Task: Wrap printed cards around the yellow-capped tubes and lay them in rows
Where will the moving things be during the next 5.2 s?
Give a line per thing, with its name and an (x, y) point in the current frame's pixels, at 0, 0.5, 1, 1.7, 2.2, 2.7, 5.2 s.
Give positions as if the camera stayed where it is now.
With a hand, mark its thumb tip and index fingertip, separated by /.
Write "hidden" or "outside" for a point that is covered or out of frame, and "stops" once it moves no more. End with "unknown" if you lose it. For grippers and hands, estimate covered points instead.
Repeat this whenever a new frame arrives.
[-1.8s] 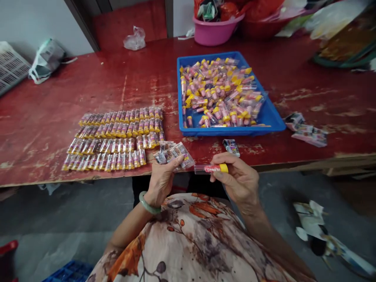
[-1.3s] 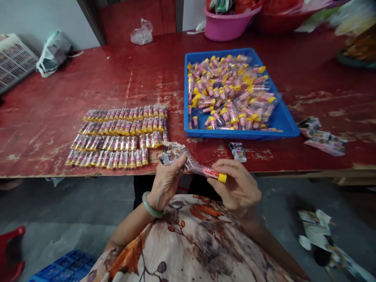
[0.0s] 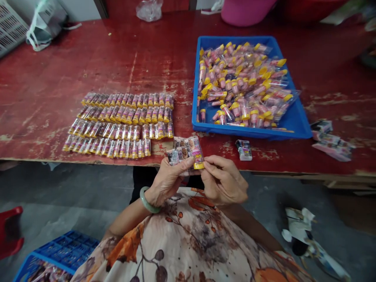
stack of printed card sleeves: (179, 152) (179, 154) (179, 155) (158, 156) (95, 171) (111, 158) hidden
yellow-capped pink tube: (197, 154) (197, 155) (196, 154) (170, 156) (106, 138) hidden hidden
yellow-capped pink tube: (203, 115) (203, 115) (203, 115) (203, 115) (203, 115) (203, 115) (228, 162)
left hand: (195, 158)/(192, 153) (197, 162)/(194, 156) (195, 162)/(192, 152) (167, 161)/(169, 156) (98, 164)/(105, 162) (118, 157)/(122, 157) unknown
right hand: (205, 167)/(202, 165) (204, 168)/(202, 170) (203, 168)/(200, 170) (170, 154)/(173, 144) (98, 129)/(105, 132) (148, 121)/(148, 119) (232, 150)/(231, 154)

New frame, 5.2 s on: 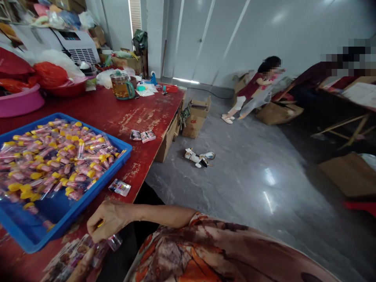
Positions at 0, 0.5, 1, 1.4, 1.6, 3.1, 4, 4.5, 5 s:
yellow-capped pink tube: (110, 237) (112, 231) (113, 219) (97, 249) (95, 251) outside outside outside outside
right hand: (91, 239)/(98, 239) (94, 235)/(101, 233) (101, 232)/(99, 228) (95, 257)/(80, 259) (92, 258)/(76, 260) outside outside outside unknown

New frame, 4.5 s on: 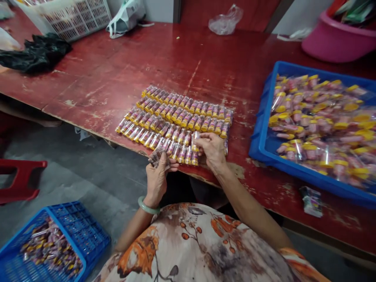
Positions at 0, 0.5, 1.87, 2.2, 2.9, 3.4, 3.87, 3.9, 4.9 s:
stack of printed card sleeves: (159, 158) (156, 155) (229, 157) (217, 152) (219, 153) (237, 157) (236, 163) (236, 163) (230, 161)
yellow-capped pink tube: (196, 142) (168, 132) hidden hidden hidden hidden hidden hidden hidden
yellow-capped pink tube: hidden hidden (265, 174) (263, 167) (272, 183) (307, 206) (298, 210) (299, 210) (264, 186)
left hand: (166, 153)/(171, 155) (159, 152)/(161, 152) (247, 162)/(239, 156) (235, 155)/(226, 151) (231, 158)/(227, 155) (261, 166)/(250, 157) (253, 168)/(245, 165) (254, 169)/(246, 165) (256, 170)/(242, 165)
right hand: (193, 141)/(198, 137) (162, 124)/(168, 122) (248, 160)/(245, 163) (266, 170)/(261, 164) (283, 190)/(273, 181) (321, 218)/(304, 201) (285, 216)/(303, 212) (284, 216)/(304, 211) (252, 196)/(275, 195)

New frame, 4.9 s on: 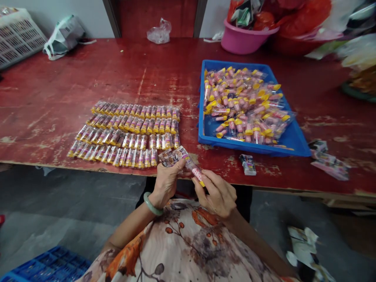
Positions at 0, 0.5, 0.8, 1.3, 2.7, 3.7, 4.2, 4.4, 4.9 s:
stack of printed card sleeves: (170, 157) (177, 162) (177, 164) (177, 166) (163, 166) (110, 165) (120, 165) (109, 152) (139, 146)
yellow-capped pink tube: (194, 170) (193, 165) (192, 165) (194, 167) (176, 166) (134, 132) hidden hidden hidden
left hand: (187, 159)/(182, 157) (193, 167)/(190, 162) (194, 170)/(194, 167) (194, 171)/(193, 169) (178, 171)/(179, 169) (119, 158)/(124, 159) (133, 156)/(135, 162) (123, 147)/(122, 154) (144, 143)/(145, 141)
right hand: (195, 181)/(200, 175) (199, 176)/(198, 166) (200, 173)/(196, 171) (201, 178)/(198, 171) (186, 176)/(179, 171) (130, 128)/(133, 129) (201, 78)/(204, 87) unknown

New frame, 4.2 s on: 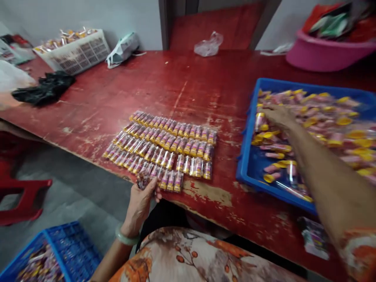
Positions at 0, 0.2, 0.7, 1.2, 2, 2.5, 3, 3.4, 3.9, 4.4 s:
stack of printed card sleeves: (146, 182) (138, 165) (169, 167) (221, 183) (214, 198) (206, 190) (205, 193) (201, 193) (198, 193) (201, 204)
yellow-capped pink tube: hidden hidden hidden hidden (243, 196) (259, 239) (249, 233) (234, 227) (219, 213) (222, 215)
left hand: (160, 176)/(160, 180) (152, 163)/(149, 169) (174, 164)/(176, 162) (238, 190)/(229, 184) (228, 201)/(223, 191) (224, 193)/(217, 186) (221, 192)/(215, 190) (218, 195)/(213, 192) (213, 199)/(210, 195) (223, 220)/(219, 208)

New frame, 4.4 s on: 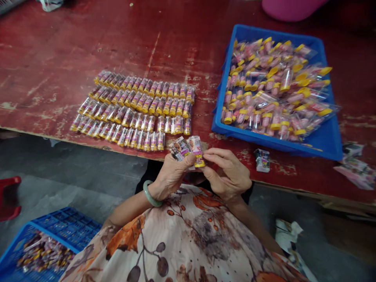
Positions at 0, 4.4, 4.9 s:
stack of printed card sleeves: (179, 149) (102, 159) (159, 141)
left hand: (197, 153)/(195, 149) (116, 155)/(123, 155) (174, 137)/(171, 138)

